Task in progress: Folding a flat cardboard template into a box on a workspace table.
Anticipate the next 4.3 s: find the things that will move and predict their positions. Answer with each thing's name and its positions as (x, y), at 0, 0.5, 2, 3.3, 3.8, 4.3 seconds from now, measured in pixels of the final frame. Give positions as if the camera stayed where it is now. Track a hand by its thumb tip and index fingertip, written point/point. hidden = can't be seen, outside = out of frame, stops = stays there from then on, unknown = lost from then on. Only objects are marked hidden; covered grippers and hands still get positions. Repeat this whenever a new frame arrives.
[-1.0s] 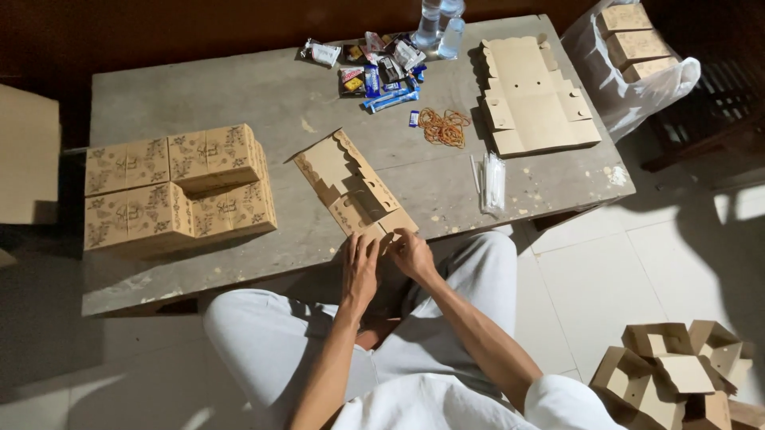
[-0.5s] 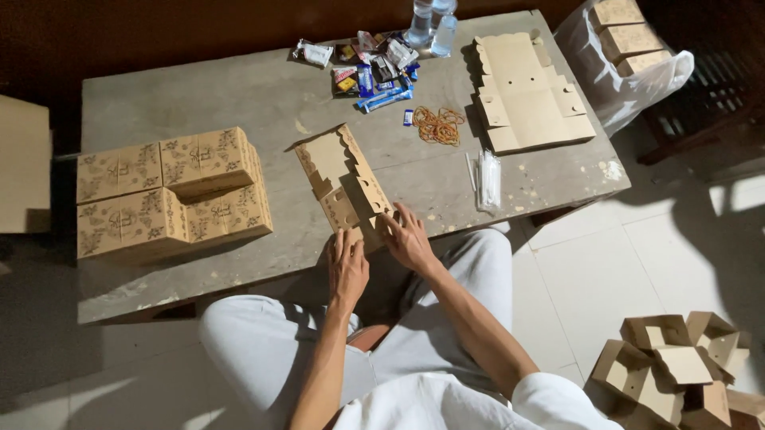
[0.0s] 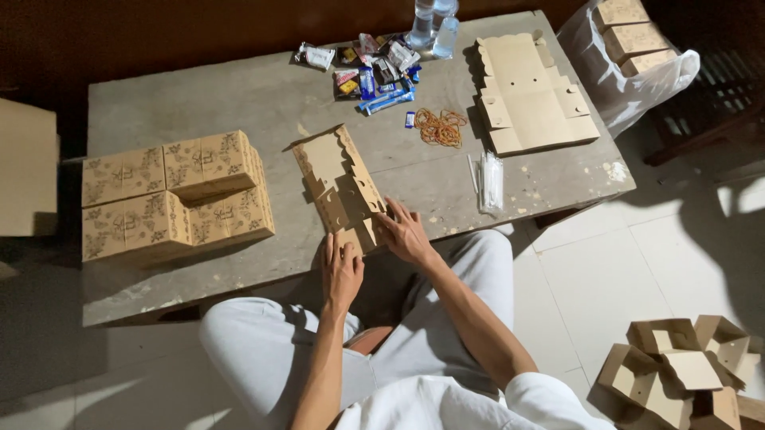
brown cardboard box template: (341, 192) (343, 192) (359, 197) (353, 194) stops
left hand: (356, 259)/(352, 250) (359, 260)/(337, 238) (390, 250)/(382, 230) (381, 216)/(380, 219) (391, 217)/(389, 215) (391, 215)/(388, 212)
right hand: (379, 227)/(377, 215) (389, 224)/(392, 206) (408, 221)/(430, 197) (396, 221)/(399, 226) stops

